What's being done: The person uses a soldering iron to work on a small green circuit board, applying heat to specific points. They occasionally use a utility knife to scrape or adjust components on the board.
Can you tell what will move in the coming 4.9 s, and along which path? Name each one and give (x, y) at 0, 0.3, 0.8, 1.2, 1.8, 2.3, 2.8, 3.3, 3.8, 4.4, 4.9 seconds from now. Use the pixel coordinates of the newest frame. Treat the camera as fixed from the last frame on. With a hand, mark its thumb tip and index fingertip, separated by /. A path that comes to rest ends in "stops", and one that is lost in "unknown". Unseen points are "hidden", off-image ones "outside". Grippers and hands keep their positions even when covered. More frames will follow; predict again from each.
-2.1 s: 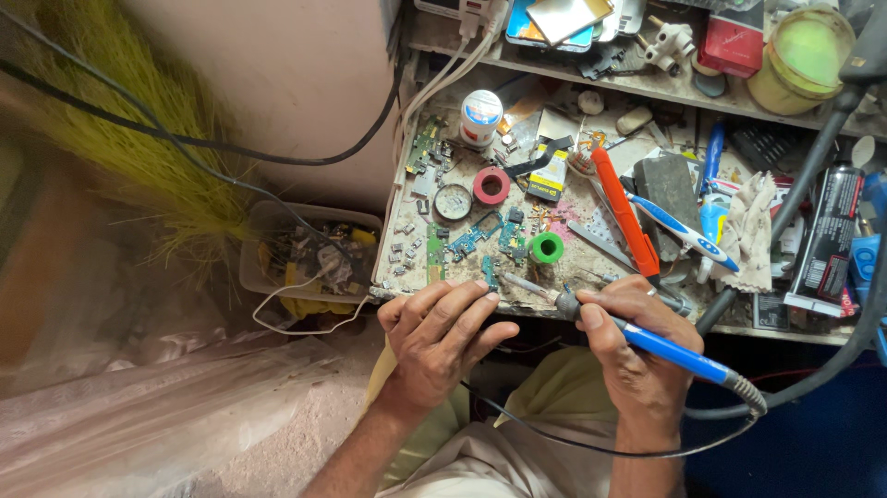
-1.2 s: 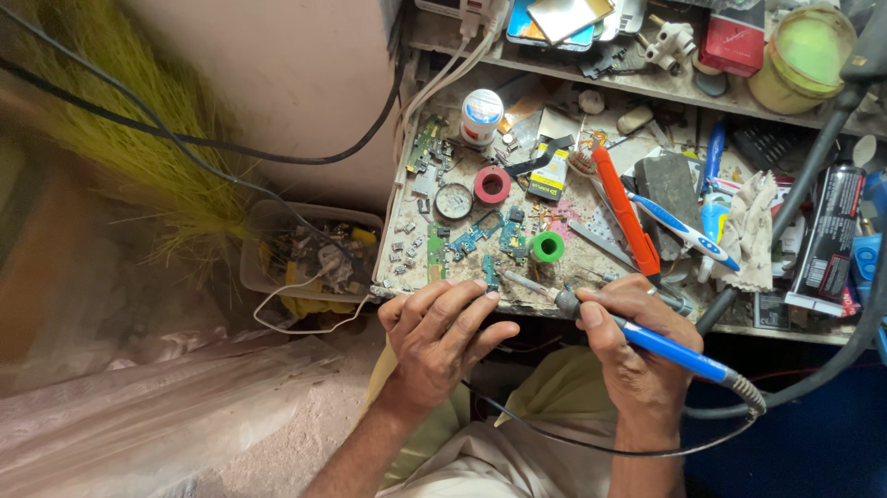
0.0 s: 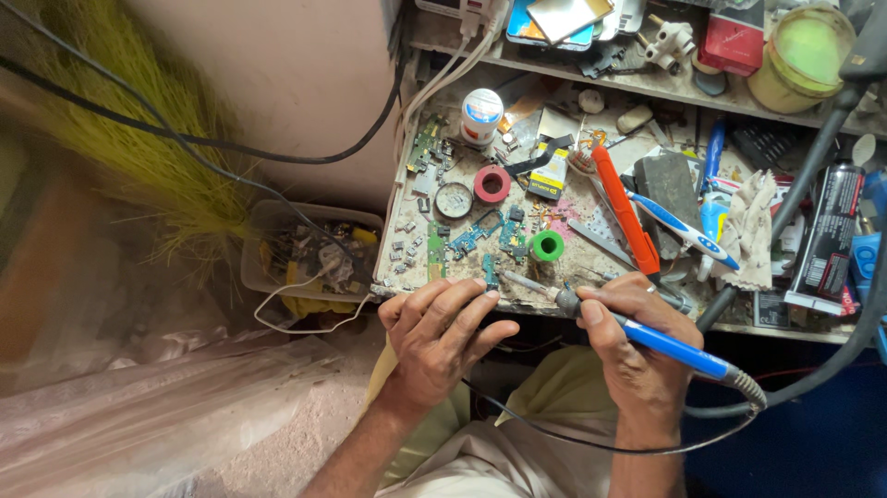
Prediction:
blue soldering iron: (631, 329) (631, 331) (632, 331) (631, 329) (631, 329) (632, 328) (646, 323) (654, 337) (633, 356) (636, 350) (640, 343)
left hand: (513, 327)/(492, 296) (514, 327)/(492, 296) (514, 326)/(492, 296) (513, 326)/(493, 296) (513, 328)/(493, 297) (515, 326)/(492, 296) (513, 323)/(490, 296) (502, 297)/(481, 277) (498, 292)/(478, 276) (502, 289)/(481, 273) (495, 294)/(472, 275)
right hand: (588, 305)/(585, 293) (588, 307)/(586, 294) (588, 305)/(587, 293) (587, 304)/(587, 293) (589, 304)/(587, 294) (588, 304)/(587, 294) (610, 300)/(602, 288) (629, 325)/(625, 296) (590, 340)/(593, 314) (592, 339)/(595, 309) (602, 327)/(603, 304)

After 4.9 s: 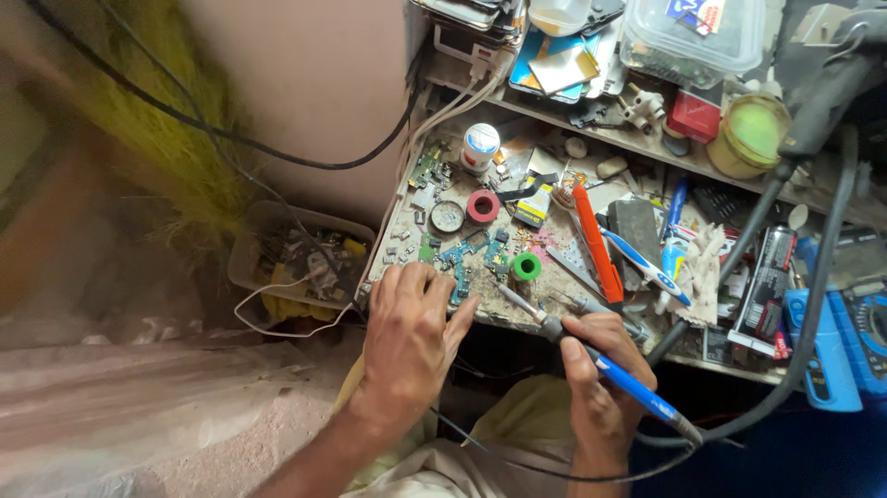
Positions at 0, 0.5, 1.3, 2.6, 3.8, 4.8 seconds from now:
small blue-green circuit board: (459, 284) (463, 281) (461, 305) stops
left hand: (473, 304)/(455, 284) (463, 303)/(448, 290) (458, 317)/(432, 322) (458, 321)/(431, 314) stops
right hand: (567, 344)/(569, 324) (576, 338)/(573, 321) (551, 355)/(553, 333) (548, 359)/(549, 337) (548, 355)/(549, 333) (548, 351)/(550, 330)

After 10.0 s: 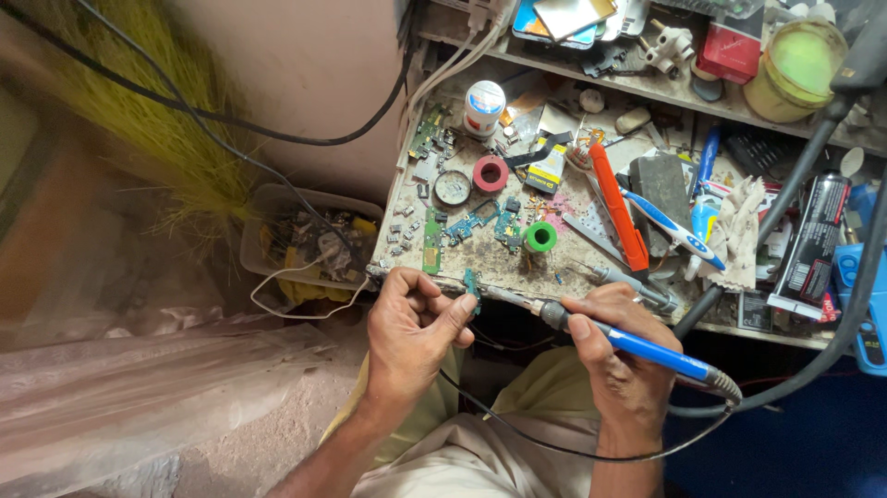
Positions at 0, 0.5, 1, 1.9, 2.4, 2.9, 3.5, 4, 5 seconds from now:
blue soldering iron: (611, 338) (610, 336) (629, 331) (628, 325) (626, 326) (632, 311) (604, 247) (598, 237) (624, 237)
small blue-green circuit board: (470, 285) (469, 283) (475, 269) (468, 251) (469, 254) (473, 252) hidden hidden (513, 273)
green solder wire spool: (541, 238) (541, 238) (541, 238) (541, 238) (541, 238) (541, 238) (541, 238) (563, 235) (584, 230)
left hand: (467, 300)/(435, 293) (466, 299)/(434, 292) (473, 291)/(459, 272) (477, 273)/(460, 259) (477, 273)/(460, 260) (482, 271)/(463, 254) (529, 253)/(498, 234) (535, 249)/(509, 246) (524, 293)/(509, 287)
right hand: (571, 318)/(570, 300) (571, 318)/(570, 299) (599, 312)/(595, 296) (601, 307)/(595, 290) (597, 303)/(590, 288) (617, 292)/(603, 278) (545, 261)/(577, 228) (550, 256)/(574, 225) (579, 247)/(605, 222)

